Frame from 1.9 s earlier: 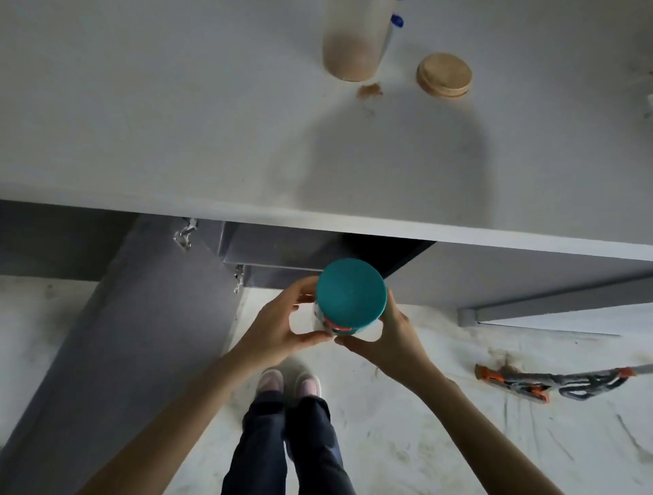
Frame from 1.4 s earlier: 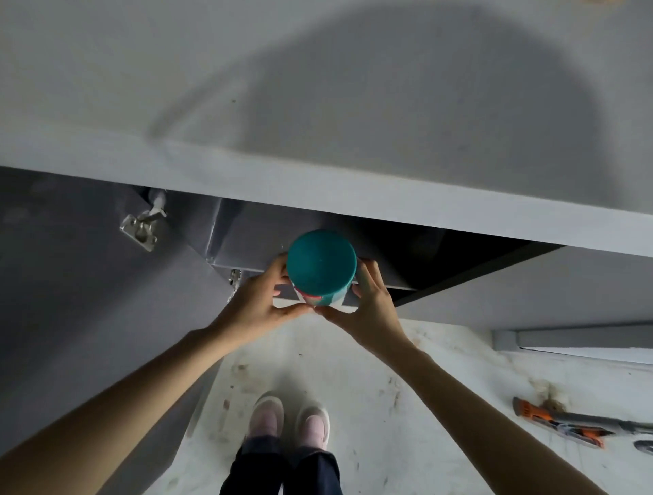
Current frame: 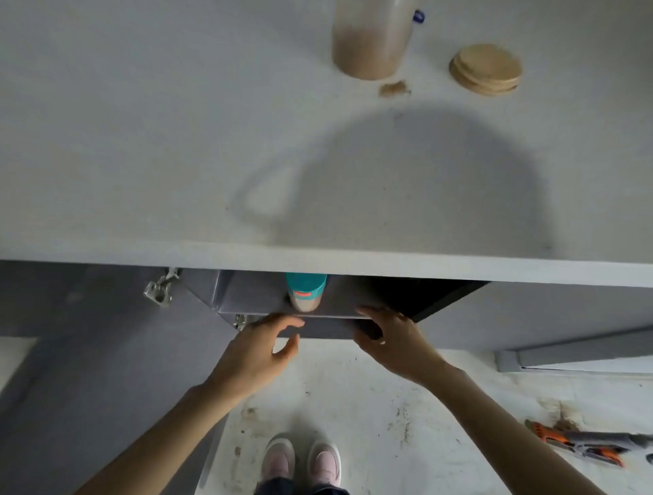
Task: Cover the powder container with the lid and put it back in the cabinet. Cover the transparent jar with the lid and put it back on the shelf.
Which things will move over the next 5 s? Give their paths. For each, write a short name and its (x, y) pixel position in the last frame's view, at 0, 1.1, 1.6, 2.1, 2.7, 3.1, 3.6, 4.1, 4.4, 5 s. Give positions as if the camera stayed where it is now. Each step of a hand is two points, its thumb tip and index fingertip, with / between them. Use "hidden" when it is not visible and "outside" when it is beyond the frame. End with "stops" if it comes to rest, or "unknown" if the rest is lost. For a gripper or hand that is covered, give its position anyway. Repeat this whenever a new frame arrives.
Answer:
transparent jar with brown powder: (372, 33) (372, 33) (372, 33) (376, 22) (376, 36) (369, 56) (372, 45) (360, 33) (365, 26) (366, 1)
round wooden lid: (486, 68) (486, 68) (480, 60) (467, 83) outside outside outside outside outside outside
left hand: (298, 332)/(304, 315) (337, 47)/(346, 38) outside outside (384, 21)/outside (380, 25)/outside (387, 14)/outside outside outside outside
right hand: (350, 331)/(353, 304) (518, 57)/(491, 47) (471, 44)/(470, 25) (460, 87)/(458, 32) outside outside outside outside outside outside

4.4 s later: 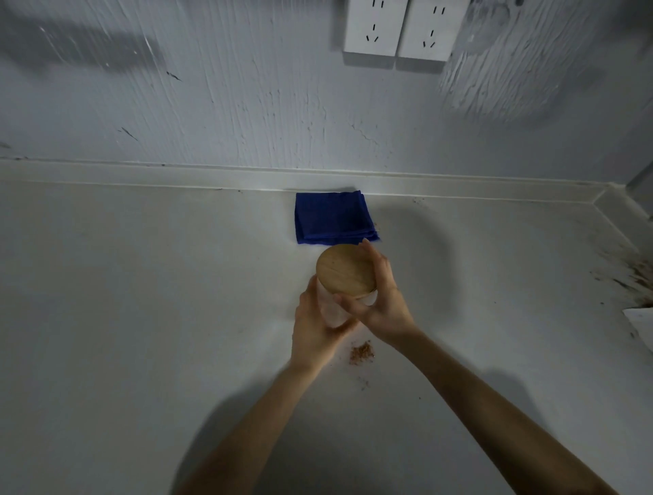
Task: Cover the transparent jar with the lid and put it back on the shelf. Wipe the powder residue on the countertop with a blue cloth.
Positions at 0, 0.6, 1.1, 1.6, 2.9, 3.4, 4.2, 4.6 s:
transparent jar with brown powder: (338, 305) (337, 302) (349, 291) (414, 81) hidden hidden hidden hidden
round wooden lid: (346, 269) (349, 270) (353, 253) outside hidden hidden hidden hidden
left hand: (369, 316)/(327, 269) (372, 313)/(328, 271) (349, 304)/(332, 255) (413, 107)/(385, 11) unknown
right hand: (330, 298)/(357, 241) (328, 298)/(375, 237) (340, 294)/(363, 242) (418, 55)/outside unknown

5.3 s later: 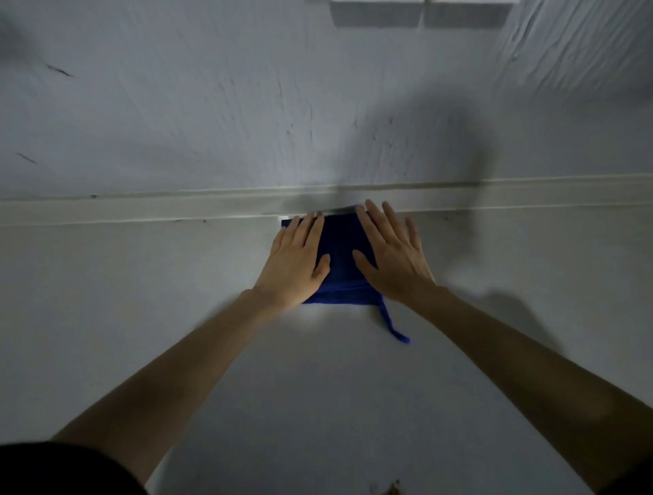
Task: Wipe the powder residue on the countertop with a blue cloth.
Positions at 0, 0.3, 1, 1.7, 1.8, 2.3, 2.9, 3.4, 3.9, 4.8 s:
folded blue cloth: (340, 258) (332, 257) (339, 305) (370, 489) outside outside outside outside outside (386, 450)
left hand: (328, 252)/(318, 212) (329, 247)/(315, 217) (341, 302)/(320, 262) (363, 440)/(334, 378) (360, 453)/(331, 397) outside/(325, 479) outside outside outside (374, 413)/(355, 364)
right hand: (353, 247)/(360, 204) (341, 247)/(346, 218) (355, 295)/(358, 262) (391, 455)/(379, 379) (394, 479)/(381, 396) outside/(377, 436) outside/(369, 477) outside outside (394, 416)/(404, 350)

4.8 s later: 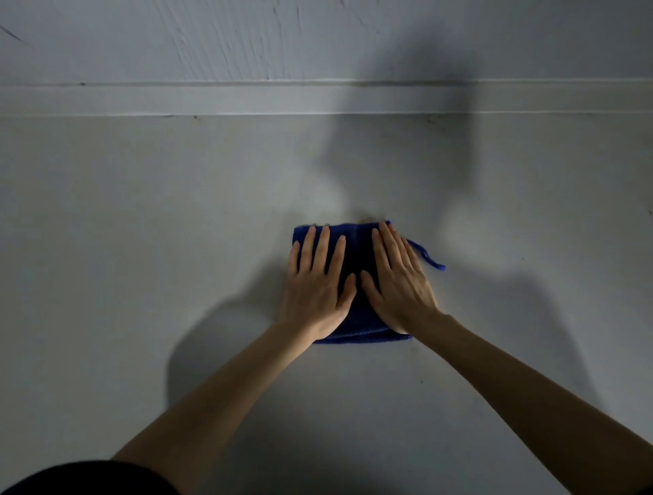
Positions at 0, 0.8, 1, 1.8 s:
folded blue cloth: (354, 282) (339, 177) (337, 165) (335, 155)
left hand: (349, 270)/(335, 238) (336, 165)/(328, 137) (332, 153)/(325, 124) (331, 149)/(315, 119)
right hand: (364, 266)/(377, 224) (344, 164)/(350, 133) (343, 151)/(347, 122) (342, 149)/(354, 121)

